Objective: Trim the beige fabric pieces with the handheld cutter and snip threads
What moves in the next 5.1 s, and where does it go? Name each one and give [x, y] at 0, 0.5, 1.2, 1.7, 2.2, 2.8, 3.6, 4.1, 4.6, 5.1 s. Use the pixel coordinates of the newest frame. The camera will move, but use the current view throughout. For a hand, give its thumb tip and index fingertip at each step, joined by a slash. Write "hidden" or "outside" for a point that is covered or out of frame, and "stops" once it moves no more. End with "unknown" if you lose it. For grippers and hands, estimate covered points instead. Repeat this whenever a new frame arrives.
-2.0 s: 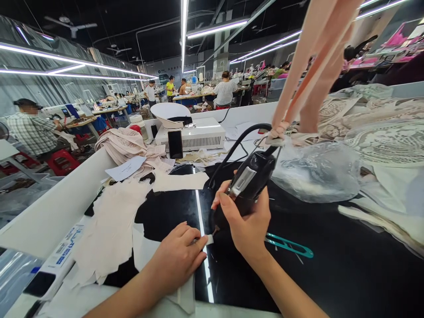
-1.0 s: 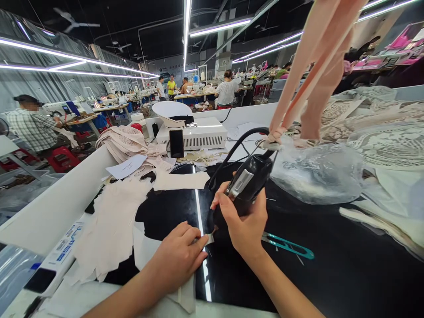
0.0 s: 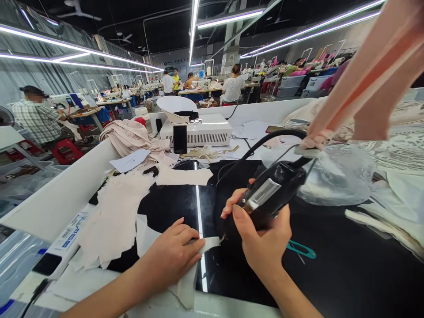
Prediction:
black handheld cutter: [268, 197] [274, 192] [262, 188] [273, 189] [264, 197] [277, 202] [290, 227] [288, 227] [283, 223] [259, 200]
beige fabric piece: [162, 252] [167, 257] [169, 259] [169, 258] [168, 258] [168, 255] [169, 243] [166, 242] [171, 244] [170, 243]
left hand: [199, 250]/[205, 244] [202, 252]/[204, 246] [204, 254]/[206, 246] [202, 253]/[206, 247] [202, 253]/[206, 246] [191, 249]/[202, 237] [185, 251]/[197, 247] [208, 273]/[205, 250] [221, 311]/[211, 255] [219, 309]/[210, 257]
right hand: [227, 199]/[246, 197] [231, 195]/[254, 184] [223, 190]/[242, 179] [229, 192]/[249, 180] [227, 198]/[246, 185] [230, 203]/[254, 189] [228, 221]/[262, 207] [228, 223]/[264, 209] [226, 219]/[258, 203] [216, 202]/[241, 190]

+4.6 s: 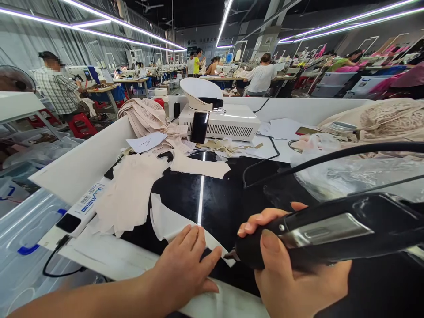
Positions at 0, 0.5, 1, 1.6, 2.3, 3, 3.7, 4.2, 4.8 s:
black handheld cutter: [331, 234] [301, 204] [283, 194] [295, 212] [290, 211] [291, 212] [286, 199] [280, 195] [269, 191]
left hand: [219, 294]/[217, 245] [217, 293]/[217, 247] [215, 292]/[216, 249] [209, 289]/[210, 252] [211, 293]/[210, 248] [211, 289]/[210, 252] [212, 294]/[211, 255] [213, 296]/[211, 257] [211, 289]/[210, 252]
right hand: [253, 217]/[296, 207] [244, 197]/[276, 189] [234, 191]/[261, 183] [233, 204]/[270, 197] [232, 201]/[270, 195] [231, 201]/[269, 193] [229, 193]/[263, 186] [229, 191]/[260, 183] [223, 189]/[250, 179]

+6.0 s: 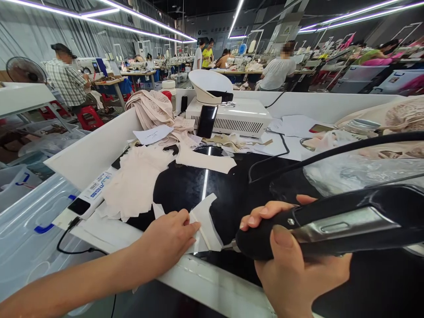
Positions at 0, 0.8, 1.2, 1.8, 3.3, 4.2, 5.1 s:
black handheld cutter: [341, 227] [338, 226] [339, 228] [341, 228] [320, 206] [309, 205] [307, 206]
beige fabric piece: [197, 225] [189, 225] [189, 222] [191, 219] [188, 219] [190, 229] [197, 235]
left hand: [190, 237]/[193, 232] [215, 255]/[216, 260] [213, 252]/[217, 251] [209, 248]/[216, 250] [207, 250]/[217, 246] [213, 266]/[219, 251] [206, 254]/[209, 241]
right hand: [264, 211]/[299, 198] [264, 212]/[296, 198] [264, 212]/[296, 198] [264, 213]/[296, 198] [253, 196]/[284, 186] [245, 195]/[276, 186] [247, 194]/[280, 184]

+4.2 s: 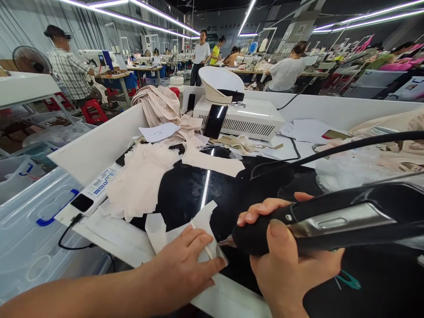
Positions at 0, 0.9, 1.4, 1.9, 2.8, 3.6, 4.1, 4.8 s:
black handheld cutter: [338, 223] [336, 223] [329, 213] [323, 210] [301, 211] [299, 204] [292, 193] [279, 182]
beige fabric piece: [193, 231] [200, 238] [202, 242] [202, 262] [181, 254] [183, 253] stops
left hand: [216, 272]/[224, 257] [210, 259]/[212, 246] [214, 266]/[214, 248] [212, 255]/[211, 240] [182, 216]/[201, 226] [181, 220]/[203, 232] [183, 220]/[204, 232] [185, 221]/[204, 232]
right hand: [260, 205]/[295, 196] [263, 204]/[301, 195] [257, 197]/[298, 188] [255, 198]/[286, 190] [242, 203]/[272, 201] [245, 195]/[269, 195] [240, 187]/[265, 188] [233, 179]/[252, 182]

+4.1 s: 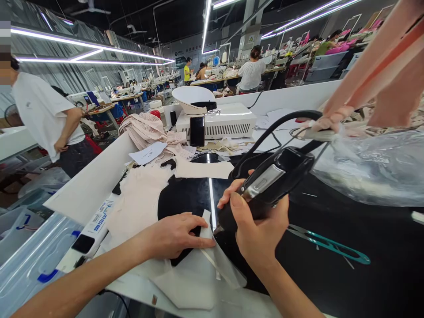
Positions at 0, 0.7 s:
black handheld cutter: [266, 185] [254, 177]
right hand: [225, 190]/[245, 186] [218, 184]/[234, 183]

